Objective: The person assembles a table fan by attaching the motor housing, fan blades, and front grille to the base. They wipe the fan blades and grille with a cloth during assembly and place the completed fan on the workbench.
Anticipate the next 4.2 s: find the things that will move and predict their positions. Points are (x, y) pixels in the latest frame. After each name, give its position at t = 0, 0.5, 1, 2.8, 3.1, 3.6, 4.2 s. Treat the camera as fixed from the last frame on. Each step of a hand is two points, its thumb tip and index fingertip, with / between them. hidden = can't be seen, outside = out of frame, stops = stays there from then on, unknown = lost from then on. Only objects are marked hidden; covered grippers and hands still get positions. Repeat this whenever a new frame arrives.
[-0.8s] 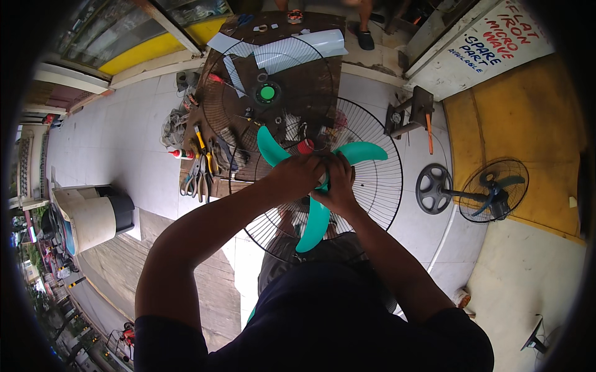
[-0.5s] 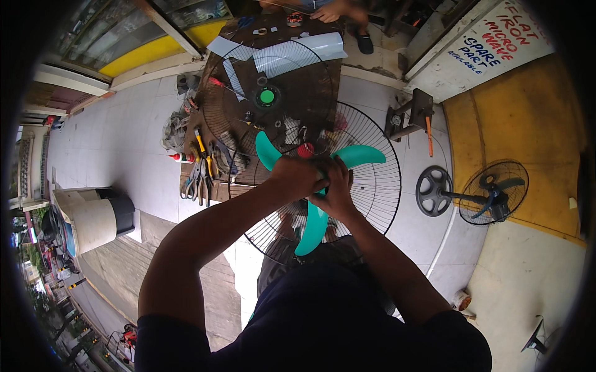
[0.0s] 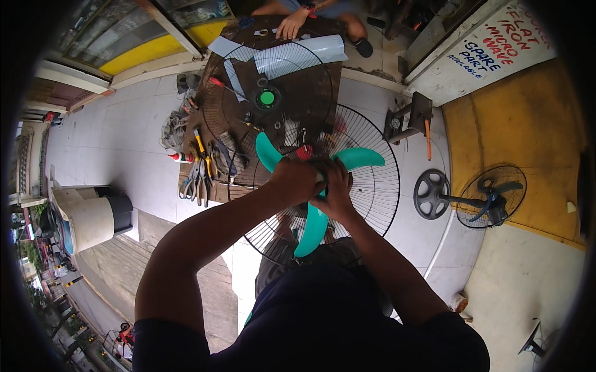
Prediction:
front wire grille with green badge: (267, 98) (267, 98) (267, 98) (267, 98) (267, 98) (270, 99) (212, 50)
white blade lock cap: hidden hidden (319, 180) (319, 183) (320, 181) (332, 190) (312, 185)
left hand: (318, 191)/(308, 175) (317, 191)/(310, 174) (315, 191)/(309, 175) (322, 188)/(312, 174) (326, 187)/(312, 172) (231, 148)/(233, 150) (182, 116)/(182, 112)
right hand: (307, 200)/(319, 163) (307, 200)/(319, 163) (309, 200)/(320, 163) (317, 199)/(332, 165) (385, 202)/(391, 188) (402, 204)/(387, 197) (400, 203)/(382, 190)

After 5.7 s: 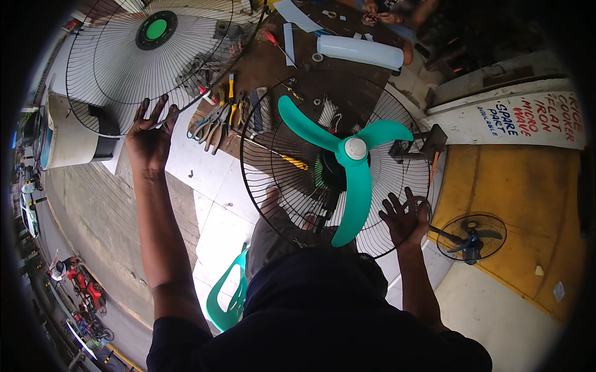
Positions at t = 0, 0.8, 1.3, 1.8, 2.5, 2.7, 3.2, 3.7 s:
table fan with green blades and rear grille: (346, 156) (317, 87) (299, 97) (308, 101) (291, 81) stops
front wire grille with green badge: (156, 30) (138, 12) (163, 6) (160, 11) (260, 2) (268, 2) (315, 40) (347, 68)
white blade lock cap: (355, 148) (325, 87) (295, 107) (298, 113) (287, 100) (287, 100) (287, 100) hidden
left hand: (151, 119)/(152, 98) (132, 87)/(128, 77) (148, 91)/(139, 78) (149, 101)/(137, 85) (145, 77)/(131, 66) (150, 63)/(131, 55) (172, 47)/(196, 46) outside
right hand: (428, 202)/(405, 189) (404, 136)/(390, 124) (383, 105)/(376, 97) (371, 119)/(377, 111) outside (451, 17)/outside (460, 104)/(451, 100) (515, 124)/(494, 111)

